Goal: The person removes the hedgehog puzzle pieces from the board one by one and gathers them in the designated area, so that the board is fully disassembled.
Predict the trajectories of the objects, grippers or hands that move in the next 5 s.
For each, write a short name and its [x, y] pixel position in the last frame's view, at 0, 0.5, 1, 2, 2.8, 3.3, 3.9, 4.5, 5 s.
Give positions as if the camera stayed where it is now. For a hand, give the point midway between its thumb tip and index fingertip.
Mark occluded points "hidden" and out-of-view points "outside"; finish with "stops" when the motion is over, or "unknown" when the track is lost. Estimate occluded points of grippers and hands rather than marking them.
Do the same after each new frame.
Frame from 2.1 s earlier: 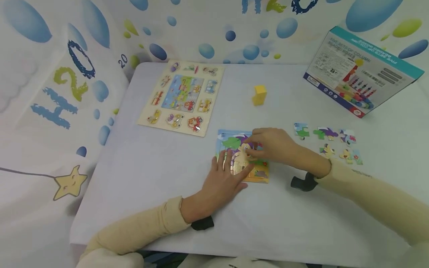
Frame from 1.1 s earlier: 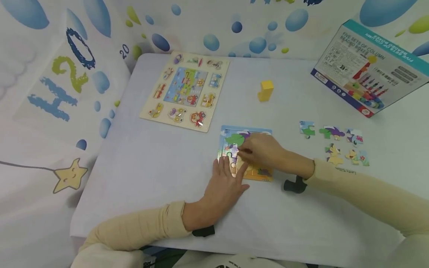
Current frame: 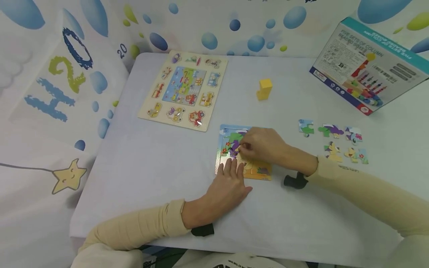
puzzle piece with purple spines and red flower: [231, 148] [256, 145] [292, 144] [309, 151] stops
right hand: [236, 149] [259, 145] [296, 147] [313, 154] [292, 153] [261, 165] stops

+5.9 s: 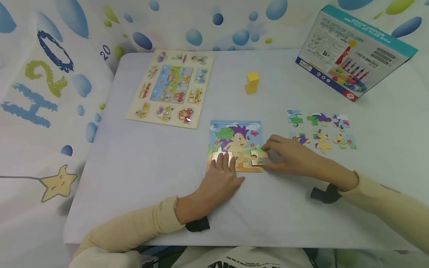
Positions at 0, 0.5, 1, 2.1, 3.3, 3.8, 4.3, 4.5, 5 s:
corner puzzle piece with gray rock: [259, 156] [303, 158] [348, 161] [356, 166] stops
left hand: [233, 168] [232, 169] [232, 169] [232, 167] [232, 169] [224, 171] [219, 171] [218, 172] [217, 175]
right hand: [258, 159] [301, 160] [345, 164] [352, 169] [243, 163] stops

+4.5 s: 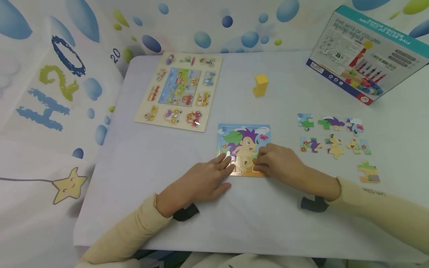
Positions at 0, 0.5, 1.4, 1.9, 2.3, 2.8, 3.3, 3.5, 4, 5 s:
yellow puzzle piece with hedgehog feet: [245, 165] [244, 164] [262, 161] [314, 167] [340, 174] [346, 174] [341, 175] stops
left hand: [226, 176] [225, 179] [225, 177] [227, 176] [227, 176] [227, 176] [227, 175] [227, 175] [227, 176] [217, 156]
right hand: [249, 167] [250, 167] [267, 164] [318, 169] [345, 175] [349, 177] [348, 175] [335, 167] [269, 158] [225, 162]

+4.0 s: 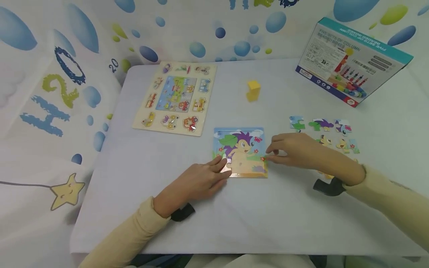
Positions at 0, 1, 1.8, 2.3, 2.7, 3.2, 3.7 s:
corner puzzle piece with red fruit: [226, 165] [226, 165] [222, 166] [222, 166] [235, 160] [285, 155] [305, 169]
left hand: [223, 177] [213, 158] unknown
right hand: [263, 159] [221, 164] [222, 163] [222, 164] [235, 160] [285, 154] [307, 168]

